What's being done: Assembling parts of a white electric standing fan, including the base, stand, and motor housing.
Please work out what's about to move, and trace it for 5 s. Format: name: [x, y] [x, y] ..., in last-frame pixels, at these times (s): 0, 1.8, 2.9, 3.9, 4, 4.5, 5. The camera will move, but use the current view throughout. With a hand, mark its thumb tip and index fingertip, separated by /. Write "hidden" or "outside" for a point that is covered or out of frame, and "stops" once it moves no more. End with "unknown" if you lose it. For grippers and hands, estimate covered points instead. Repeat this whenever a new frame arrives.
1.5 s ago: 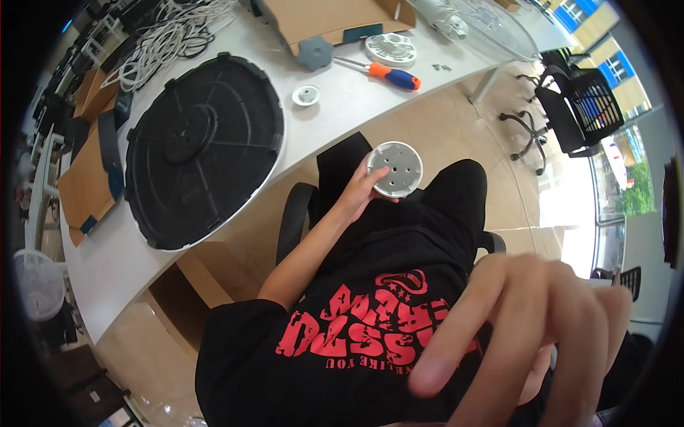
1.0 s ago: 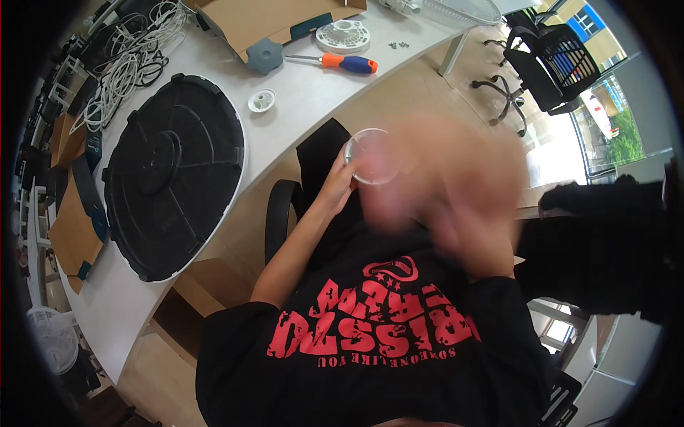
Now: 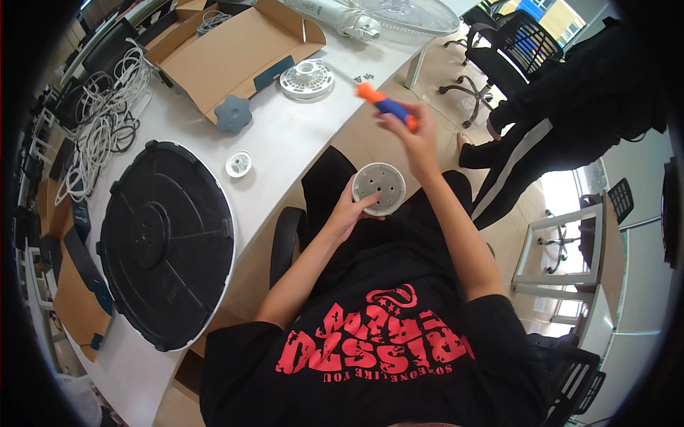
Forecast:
orange and blue screwdriver: [376, 98] [407, 83] [439, 169] [435, 171] stops
small metal screw: hidden [364, 70] [381, 161] [379, 164] stops
left hand: [377, 193]/[373, 174] [381, 193]/[375, 174] [361, 177]/[374, 168] [362, 178]/[374, 168] stops
right hand: [385, 117]/[395, 104] [417, 87]/[425, 83] [463, 173]/[465, 163] [455, 176]/[460, 166] stops

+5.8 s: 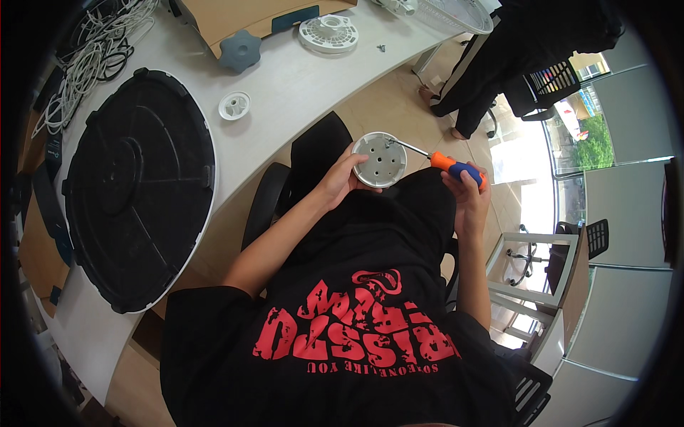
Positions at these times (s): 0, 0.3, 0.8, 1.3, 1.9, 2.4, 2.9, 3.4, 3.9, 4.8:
orange and blue screwdriver: [444, 162] [441, 161] [437, 164] [438, 169] [425, 174] stops
small metal screw: [388, 142] [385, 142] [382, 144] [375, 147] [368, 164] [369, 163] [368, 162] [367, 164] hidden hidden
right hand: [464, 171]/[467, 163] [461, 169]/[464, 161] [457, 172]/[461, 163] [460, 176]/[463, 167] [445, 176]/[450, 167] stops

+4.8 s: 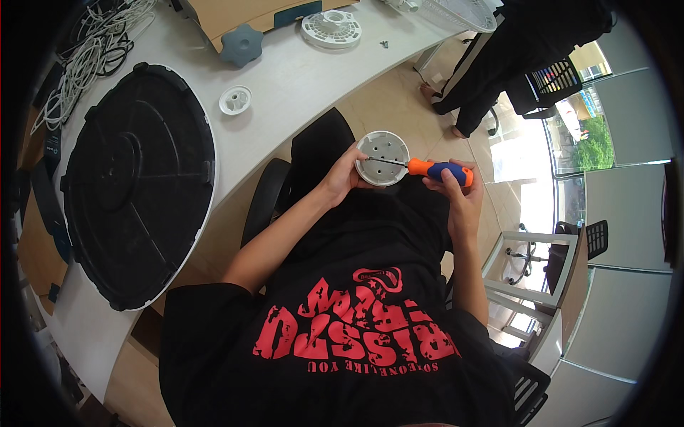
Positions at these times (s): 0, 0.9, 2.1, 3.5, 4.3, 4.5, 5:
orange and blue screwdriver: [424, 168] hidden [422, 168] [425, 168] [448, 173] [449, 176] [451, 179]
left hand: [364, 153]/[378, 143] [364, 156]/[376, 143] [364, 153]/[379, 144] [365, 155]/[378, 143] [363, 153]/[377, 142] [364, 154]/[377, 142] [380, 168]/[377, 143]

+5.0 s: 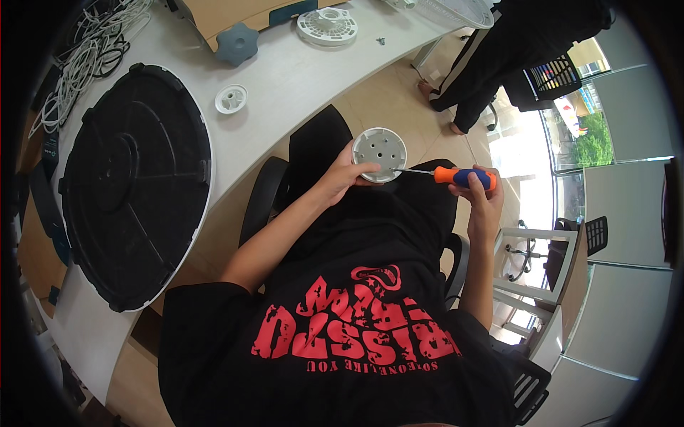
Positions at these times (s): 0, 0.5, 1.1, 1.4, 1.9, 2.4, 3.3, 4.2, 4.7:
round white fan housing with grey perforated plate: [379, 155] [379, 156] [379, 156] [379, 156] [378, 156] [377, 157] [366, 155] [338, 162] [345, 161]
orange and blue screwdriver: [449, 176] [448, 177] [448, 175] [447, 175] [446, 176] [443, 177] [439, 169] [405, 147] [407, 142]
left hand: [378, 166]/[374, 141] [377, 172]/[374, 142] [378, 171]/[374, 141] [377, 171]/[373, 141] [377, 173]/[373, 144] [378, 177]/[370, 143] [376, 169]/[363, 142] [349, 174]/[332, 146] [327, 160]/[332, 145]

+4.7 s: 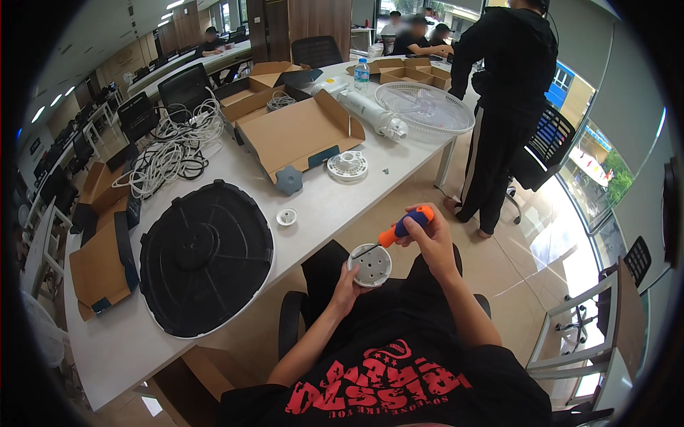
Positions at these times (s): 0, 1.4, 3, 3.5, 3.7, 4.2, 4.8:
round white fan housing with grey perforated plate: [370, 265] [410, 260] [380, 263] [402, 260] [409, 261] [403, 260] [376, 263]
orange and blue screwdriver: [394, 233] [424, 244] [391, 252] [415, 246] [423, 246] [416, 247] [384, 254]
left hand: [355, 264]/[360, 254] [397, 254]/[406, 250] [366, 267]/[377, 252] [388, 260]/[401, 251] [396, 260]/[409, 252] [390, 259]/[404, 253] [363, 267]/[375, 255]
right hand: [406, 221]/[407, 210] [428, 241]/[436, 232] [392, 249]/[399, 236] [416, 243]/[425, 233] [423, 244]/[433, 234] [418, 245]/[426, 234] [386, 250]/[392, 238]

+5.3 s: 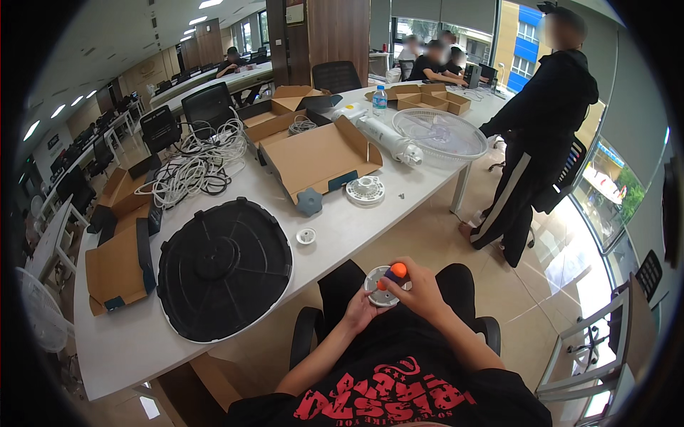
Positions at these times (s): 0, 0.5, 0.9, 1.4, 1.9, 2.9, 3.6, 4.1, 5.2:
round white fan housing with grey perforated plate: [384, 286] [401, 282] [417, 284] [419, 283] [391, 284] [405, 281] [430, 281] [411, 277] [398, 278]
orange and blue screwdriver: [387, 280] [395, 275] [421, 265] [424, 266] [389, 274] [395, 275] [424, 263] [402, 261] [381, 272]
left hand: [371, 289]/[384, 279] [385, 276]/[400, 275] [406, 282]/[419, 277] [408, 280]/[420, 276] [381, 281]/[393, 275] [388, 279]/[402, 274] [414, 272]/[428, 275] [396, 271]/[409, 270] [379, 273]/[393, 266]
right hand: [382, 282]/[392, 266] [385, 279]/[392, 260] [412, 268]/[424, 255] [417, 266]/[430, 253] [376, 280]/[387, 262] [388, 283]/[393, 264] [413, 275]/[417, 258] [394, 273]/[395, 256] [375, 287]/[372, 270]

